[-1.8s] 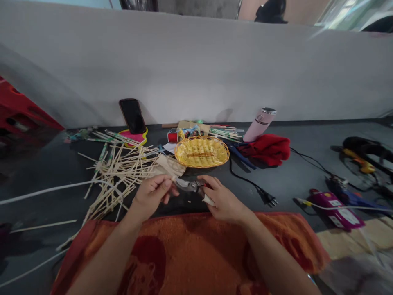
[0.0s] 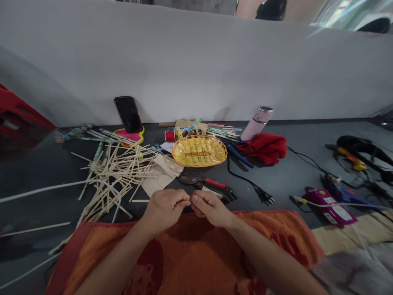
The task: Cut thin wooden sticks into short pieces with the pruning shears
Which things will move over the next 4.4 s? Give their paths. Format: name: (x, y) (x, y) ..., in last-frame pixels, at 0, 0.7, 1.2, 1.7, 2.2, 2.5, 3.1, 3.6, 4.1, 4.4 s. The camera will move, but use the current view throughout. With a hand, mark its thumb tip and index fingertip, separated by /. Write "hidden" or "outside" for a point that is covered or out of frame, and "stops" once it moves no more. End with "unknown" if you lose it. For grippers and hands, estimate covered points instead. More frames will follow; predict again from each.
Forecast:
thin wooden stick: (184, 199) (175, 191) (181, 197) (180, 198) (180, 198) (177, 195) (176, 193) (177, 195) (180, 195) (181, 195)
left hand: (186, 200)/(187, 205) (181, 194)/(183, 194) (184, 198)/(186, 201) (190, 199)/(192, 204) (190, 202)/(193, 203) (189, 199)/(189, 199) (189, 198)/(186, 196) stops
right hand: (194, 197)/(196, 209) (200, 192)/(199, 201) (194, 197)/(193, 196) (191, 208)/(194, 206) (189, 209)/(196, 206) (193, 204)/(190, 198) (192, 202)/(189, 196) (192, 202)/(190, 200) (193, 196)/(192, 200) (193, 195)/(192, 199)

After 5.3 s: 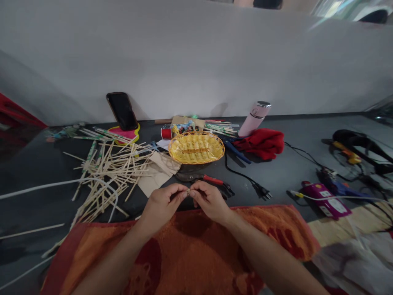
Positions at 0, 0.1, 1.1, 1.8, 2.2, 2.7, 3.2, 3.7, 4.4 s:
thin wooden stick: (183, 192) (183, 192) (173, 187) (180, 195) (181, 196) stops
short cut wooden piece: (189, 190) (188, 191) (183, 198) stops
left hand: (186, 193)/(190, 192) (185, 193)/(189, 193) (173, 189)/(179, 186) (185, 193)/(188, 194) (187, 195)/(188, 200) (185, 197)/(188, 199) stops

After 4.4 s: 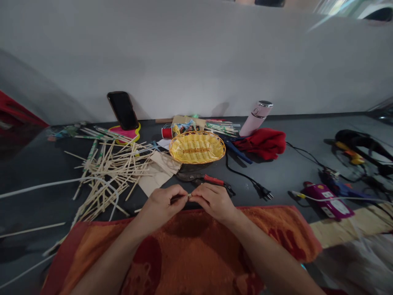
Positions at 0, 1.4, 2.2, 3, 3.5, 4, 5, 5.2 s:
red-handled pruning shears: (202, 179) (201, 173) (194, 180) (193, 182) (195, 185) stops
thin wooden stick: (184, 196) (173, 181) (168, 176) (169, 182) stops
left hand: (185, 198)/(188, 201) (175, 184)/(176, 184) (170, 178)/(174, 176) (175, 182)/(179, 187) (176, 185)/(179, 189) (176, 185)/(176, 197) (175, 184)/(179, 190) (175, 184)/(179, 190)
right hand: (192, 197)/(191, 198) (205, 179)/(206, 180) (205, 193)/(196, 184) (203, 194)/(195, 185) (204, 198)/(192, 173) stops

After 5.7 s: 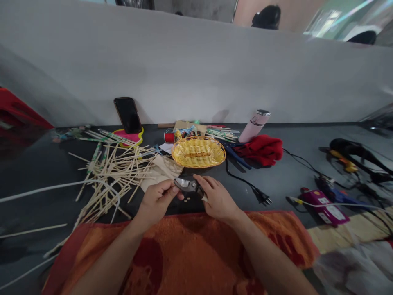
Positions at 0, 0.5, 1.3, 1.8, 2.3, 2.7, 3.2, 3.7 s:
red-handled pruning shears: (197, 188) (197, 189) (195, 186) (193, 188) (193, 192) (194, 189) (201, 193) (203, 195)
left hand: (178, 186)/(181, 196) (179, 188)/(182, 197) (179, 186)/(180, 187) unknown
right hand: (205, 199)/(194, 176) (206, 199)/(193, 177) (204, 198)/(196, 175) (201, 197)/(195, 178) (201, 198)/(194, 179) (200, 199)/(194, 178) (203, 211)/(205, 178) (212, 207)/(209, 182)

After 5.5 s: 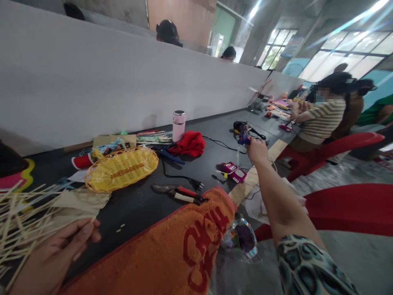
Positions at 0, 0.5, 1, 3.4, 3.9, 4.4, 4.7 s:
thin wooden stick: hidden (88, 224) (94, 223) (81, 215) (92, 231) (96, 229) (100, 228)
blue corded hot glue gun: (243, 136) (222, 161) (194, 195) (179, 187) stops

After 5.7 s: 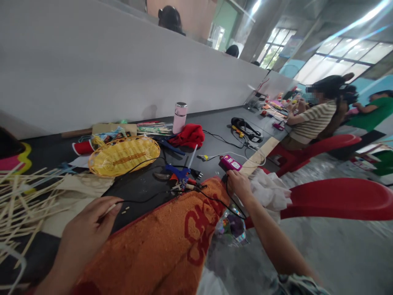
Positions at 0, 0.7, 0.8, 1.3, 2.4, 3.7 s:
red-handled pruning shears: (173, 179) (173, 179) (173, 179) (173, 179) (174, 177) (121, 190)
thin wooden stick: (110, 209) (109, 196) (107, 195) (121, 186) (87, 207) (70, 214)
blue corded hot glue gun: (181, 175) (175, 173) (176, 173) (184, 165) (196, 151) (196, 151)
left hand: (119, 206)/(121, 202) (117, 193)/(121, 187) (116, 192)/(121, 187) (128, 183)/(131, 174) (87, 208)/(99, 199) (78, 211)/(90, 210)
right hand: (229, 176)/(228, 176) (187, 194)/(176, 173) (191, 185)/(179, 168) (195, 165)/(187, 160) (180, 184)/(182, 184) (140, 202)/(123, 194)

